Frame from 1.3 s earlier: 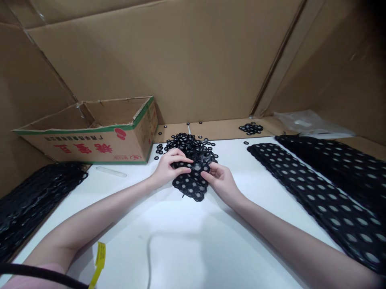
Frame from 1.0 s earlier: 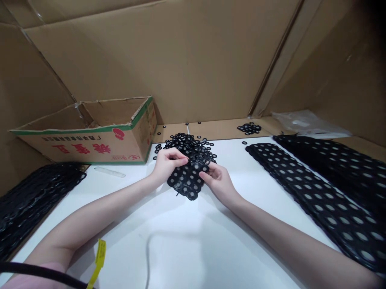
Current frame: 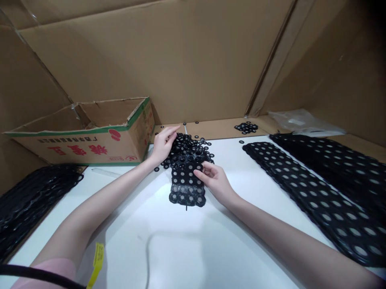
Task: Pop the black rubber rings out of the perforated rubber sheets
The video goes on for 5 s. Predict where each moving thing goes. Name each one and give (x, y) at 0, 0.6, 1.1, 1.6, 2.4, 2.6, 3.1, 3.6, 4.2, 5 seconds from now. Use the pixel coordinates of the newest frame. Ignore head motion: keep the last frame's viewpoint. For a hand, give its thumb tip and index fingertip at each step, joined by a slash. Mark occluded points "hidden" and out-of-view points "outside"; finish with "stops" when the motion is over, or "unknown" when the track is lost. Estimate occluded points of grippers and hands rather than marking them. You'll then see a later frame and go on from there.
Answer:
black perforated rubber sheet: (188, 181) (188, 181) (190, 179) (189, 180) (190, 178) (189, 178) (185, 178) (195, 171) (200, 172) (199, 173)
left hand: (178, 135)/(184, 129) (196, 173)/(199, 155) (193, 167)/(193, 168) (196, 170)/(195, 167) (196, 164)/(200, 157) (196, 163)/(198, 163) (175, 132)/(178, 135) (178, 146)/(187, 143) (197, 170)/(198, 160) (196, 171)/(195, 164)
right hand: (193, 170)/(205, 177) (197, 168)/(199, 169) (193, 171)/(199, 173) (193, 172)/(203, 174) (194, 171)/(201, 171) (192, 171)/(197, 173) (193, 173)/(200, 178) (205, 160)/(207, 166) (208, 160)/(207, 162) (197, 168)/(204, 171)

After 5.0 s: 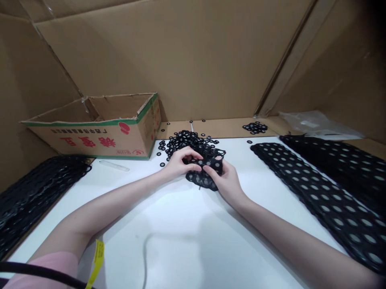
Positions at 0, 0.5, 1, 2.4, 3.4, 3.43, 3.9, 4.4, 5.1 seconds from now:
black perforated rubber sheet: (205, 169) (203, 169) (203, 170) (204, 171) (201, 171) (201, 171) (197, 168) stops
left hand: (202, 168)/(202, 161) (202, 167)/(197, 161) (203, 165)/(201, 161) (209, 171)/(213, 158) (208, 165)/(209, 161) (208, 165)/(209, 162) (205, 154)/(201, 156) (183, 127)/(182, 128) (212, 134)/(218, 135)
right hand: (204, 164)/(210, 168) (204, 165)/(209, 168) (203, 165)/(208, 168) (198, 170)/(202, 166) (200, 167)/(209, 174) (200, 167)/(210, 175) (197, 169)/(209, 177) (197, 170)/(204, 175) (199, 168)/(206, 173)

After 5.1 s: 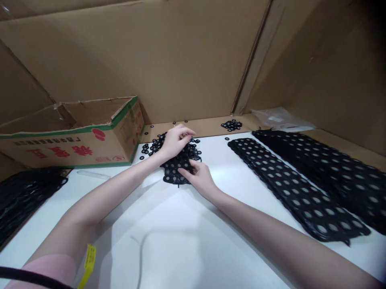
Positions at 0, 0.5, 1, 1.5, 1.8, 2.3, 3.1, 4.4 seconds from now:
black perforated rubber sheet: (179, 167) (185, 174) (178, 169) (179, 168) (179, 169) (178, 167) (178, 168) (181, 168)
left hand: (190, 135)/(196, 136) (229, 138)/(230, 143) (184, 138)/(188, 139) (176, 174)/(179, 157) (177, 173)/(181, 159) (134, 180)/(131, 177) (150, 161)/(153, 161) (179, 168)/(179, 161)
right hand: (180, 169)/(187, 173) (183, 171)/(182, 169) (179, 170)/(182, 173) (181, 167)/(182, 165) (181, 168)/(182, 166) (179, 168)/(181, 166) (179, 168)/(182, 165) (181, 172)/(185, 170)

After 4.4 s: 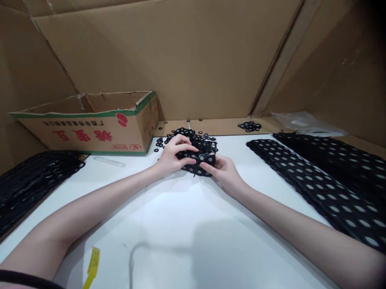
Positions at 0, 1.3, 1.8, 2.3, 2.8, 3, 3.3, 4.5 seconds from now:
left hand: (197, 160)/(198, 153) (177, 139)/(183, 134) (204, 168)/(206, 156) (207, 168)/(204, 161) (198, 163)/(199, 167) (201, 162)/(200, 166) (205, 161)/(205, 155) (182, 139)/(188, 135)
right hand: (200, 163)/(203, 163) (199, 163)/(201, 161) (194, 170)/(199, 163) (198, 168)/(202, 170) (196, 168)/(198, 170) (197, 168)/(199, 170) (197, 168)/(199, 172) (205, 160)/(207, 163)

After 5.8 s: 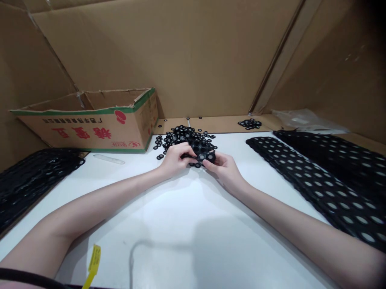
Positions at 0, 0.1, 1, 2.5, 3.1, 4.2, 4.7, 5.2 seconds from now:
black perforated rubber sheet: (202, 154) (203, 153) (201, 154) (202, 156) (198, 156) (198, 154) (194, 157) (191, 156)
left hand: (196, 158)/(195, 159) (198, 159)/(198, 157) (197, 156)/(198, 152) (206, 168)/(210, 152) (199, 157)/(201, 155) (197, 156)/(199, 159) (197, 149)/(196, 152) (181, 128)/(179, 130)
right hand: (202, 161)/(204, 161) (203, 160)/(205, 160) (200, 160)/(203, 159) (198, 161)/(199, 159) (197, 162)/(206, 169) (196, 164)/(200, 168) (196, 163)/(201, 170) (198, 164)/(204, 171)

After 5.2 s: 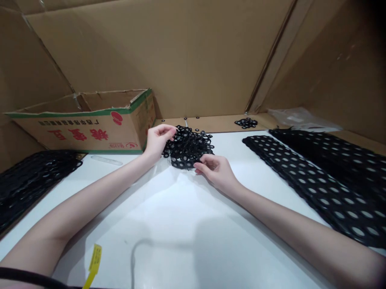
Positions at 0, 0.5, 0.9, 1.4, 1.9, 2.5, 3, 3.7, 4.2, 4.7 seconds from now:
black perforated rubber sheet: (188, 156) (192, 154) (190, 153) (197, 151) (202, 149) (207, 153) (208, 153) (207, 155) (207, 154) (203, 153)
left hand: (177, 128)/(176, 130) (194, 156)/(196, 150) (172, 133)/(174, 133) (193, 163)/(199, 150) (194, 157)/(196, 140) (196, 155)/(195, 154) (197, 162)/(199, 158) (173, 139)/(175, 138) (196, 161)/(204, 156) (193, 156)/(201, 154)
right hand: (194, 164)/(201, 171) (195, 159)/(202, 165) (195, 160)/(204, 167) (206, 148)/(208, 158) (211, 146)/(209, 154) (193, 163)/(196, 162) (193, 163)/(196, 161) (194, 164)/(199, 165) (194, 163)/(197, 164) (195, 163)/(195, 165)

